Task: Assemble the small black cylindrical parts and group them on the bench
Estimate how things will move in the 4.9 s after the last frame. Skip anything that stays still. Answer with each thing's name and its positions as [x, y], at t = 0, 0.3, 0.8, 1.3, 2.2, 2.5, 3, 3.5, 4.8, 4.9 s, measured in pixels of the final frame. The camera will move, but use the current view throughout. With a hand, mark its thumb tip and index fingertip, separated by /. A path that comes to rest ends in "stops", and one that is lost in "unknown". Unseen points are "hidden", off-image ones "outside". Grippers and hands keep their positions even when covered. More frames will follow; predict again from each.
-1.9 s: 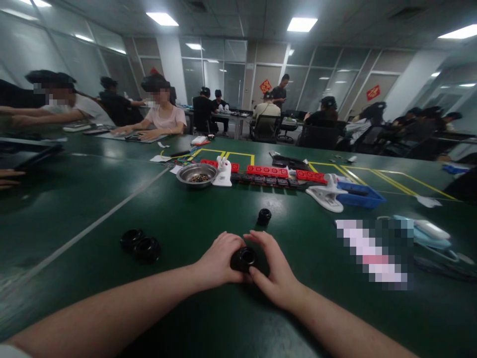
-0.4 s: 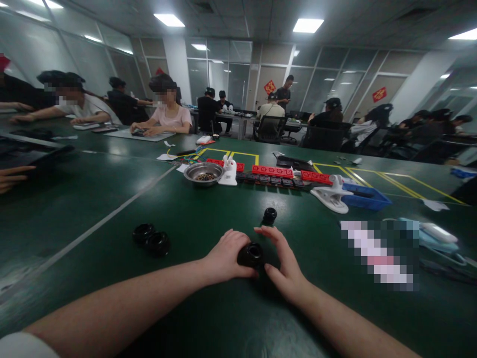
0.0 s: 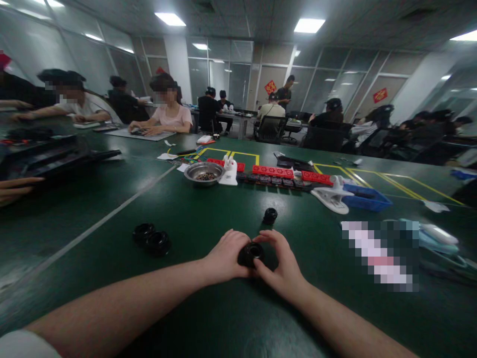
right hand: [259, 260]/[261, 235] [255, 262]/[263, 232] [259, 258]/[264, 232] [261, 261]/[263, 230] [262, 267]/[259, 239] [253, 263]/[262, 233] [257, 258]/[259, 233] [258, 265]/[254, 244] [253, 261]/[262, 234] [260, 260]/[262, 236]

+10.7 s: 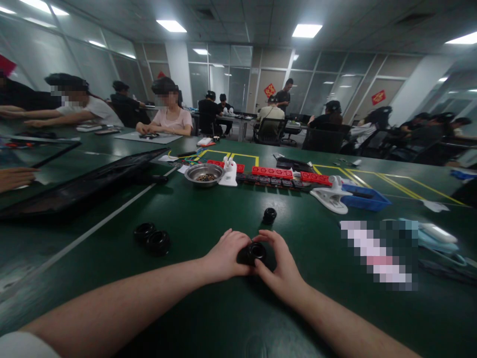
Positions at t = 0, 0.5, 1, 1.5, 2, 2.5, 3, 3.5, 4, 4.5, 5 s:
black cylindrical part: [252, 255] [252, 254] [252, 255] [252, 253] [252, 254] [252, 254] [252, 254] [201, 297] [104, 274] [125, 251] hidden
left hand: [255, 273]/[254, 249] [254, 272]/[254, 249] [255, 271]/[253, 251] [254, 271]/[254, 251] [255, 272]/[254, 250] [253, 271]/[254, 251] [256, 272]/[253, 249] [209, 323]/[206, 286] [117, 283]/[103, 271] [135, 258]/[121, 248] [145, 279]/[166, 230]
right hand: [261, 261]/[260, 235] [258, 259]/[260, 234] [256, 261]/[261, 229] [259, 259]/[261, 234] [259, 257]/[262, 235] [258, 256]/[263, 233] [261, 259]/[262, 235] [267, 251]/[270, 229] [265, 250]/[266, 227] [264, 246]/[266, 225] [265, 246]/[267, 225]

